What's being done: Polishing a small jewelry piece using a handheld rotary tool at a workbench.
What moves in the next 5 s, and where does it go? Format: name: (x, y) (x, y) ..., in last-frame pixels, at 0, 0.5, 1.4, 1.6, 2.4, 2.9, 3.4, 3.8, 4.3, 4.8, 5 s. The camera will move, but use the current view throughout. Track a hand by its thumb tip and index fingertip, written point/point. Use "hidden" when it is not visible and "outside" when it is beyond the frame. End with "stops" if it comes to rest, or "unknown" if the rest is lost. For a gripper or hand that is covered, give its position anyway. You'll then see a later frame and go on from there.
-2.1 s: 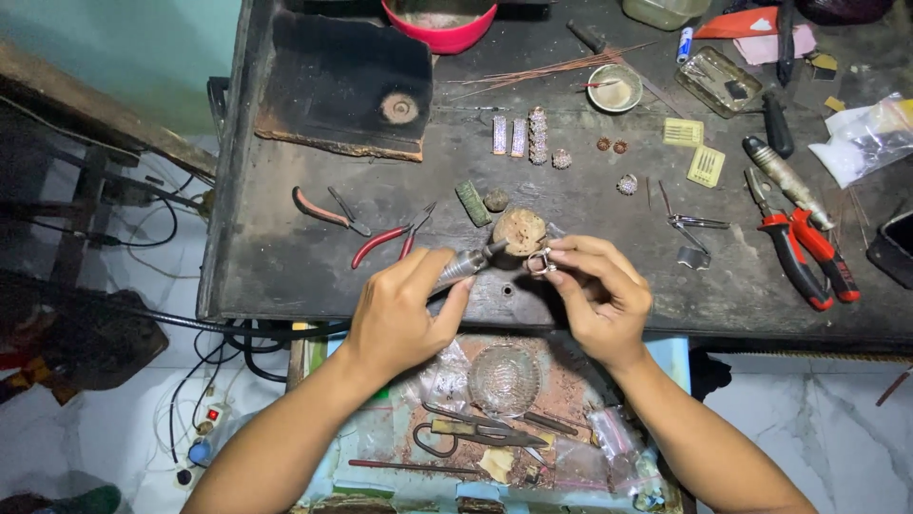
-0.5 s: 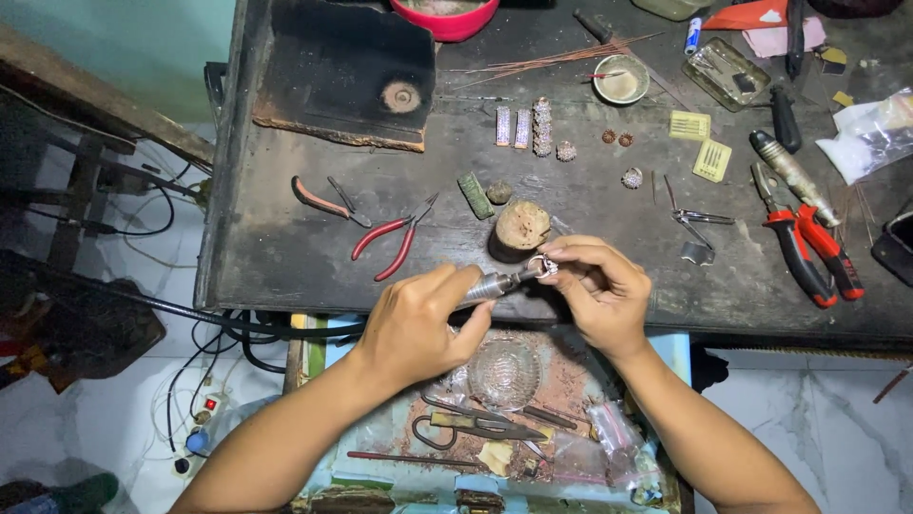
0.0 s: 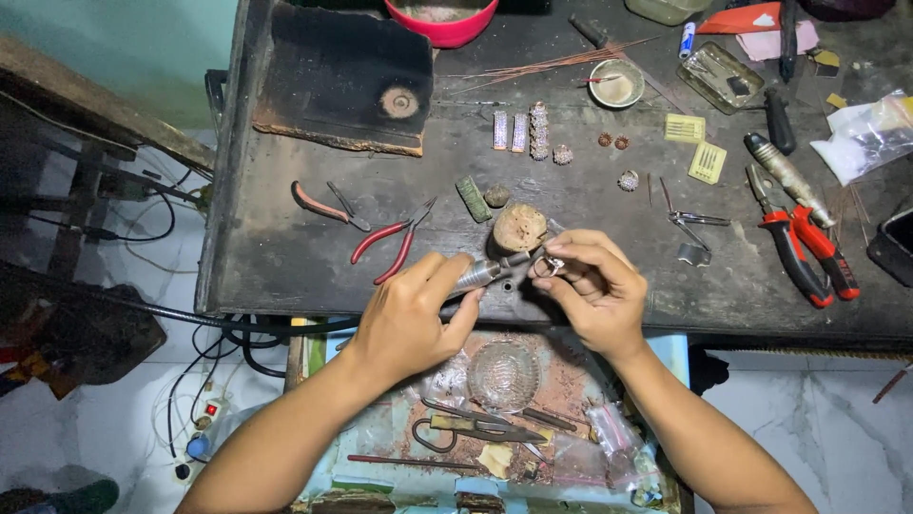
left hand: (475, 294)/(472, 267) (484, 304)/(481, 278) (482, 304)/(478, 281) (480, 305)/(477, 279) (481, 304)/(477, 281) (481, 302)/(474, 279) (481, 304)/(474, 284) (478, 299)/(471, 280) (484, 303)/(476, 286) (482, 297)/(487, 253) (484, 298)/(494, 246)

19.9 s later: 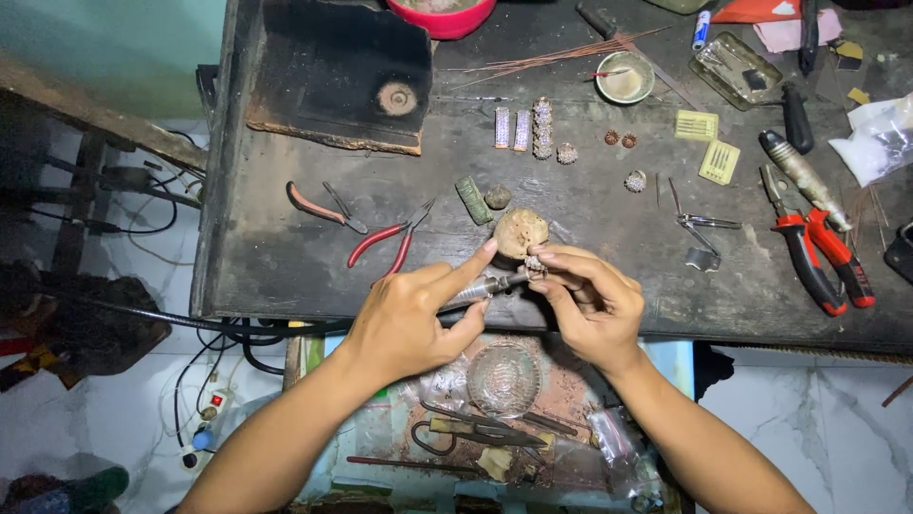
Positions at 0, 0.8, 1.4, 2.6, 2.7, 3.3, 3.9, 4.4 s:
silver rotary tool handpiece: (475, 291) (474, 286) (474, 284) (471, 283) (469, 285) (460, 275) (461, 268) (467, 274)
left hand: (479, 312)/(495, 256) (478, 306)/(489, 252) (477, 304)/(489, 252) (476, 306)/(487, 254) (474, 306)/(486, 252) (466, 295)/(472, 240) (470, 285)/(466, 236) (478, 292)/(471, 267)

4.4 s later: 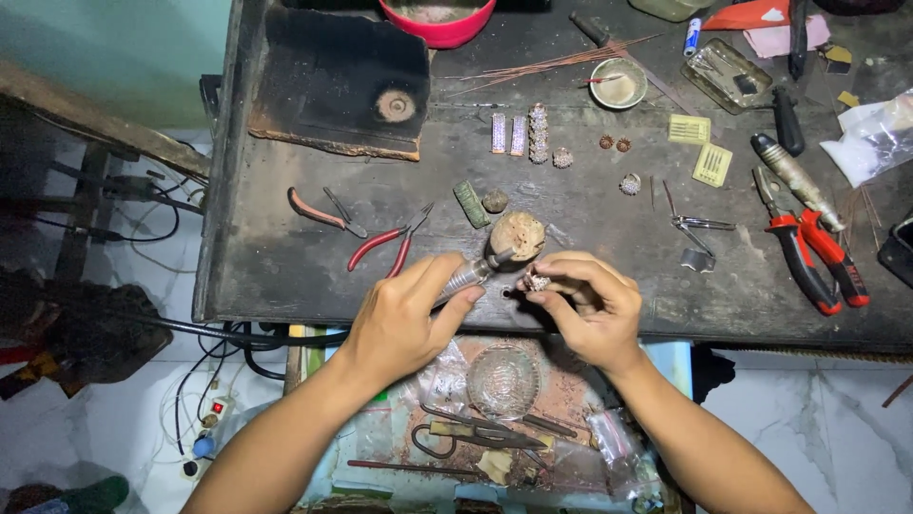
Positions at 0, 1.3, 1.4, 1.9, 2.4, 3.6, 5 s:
silver rotary tool handpiece: (465, 276) (482, 287) (486, 292) stops
left hand: (476, 293)/(469, 269) (485, 307)/(484, 278) (490, 311)/(490, 279) (500, 317)/(495, 282) (496, 313)/(492, 280) stops
right hand: (529, 288)/(539, 270) (534, 279)/(552, 269) stops

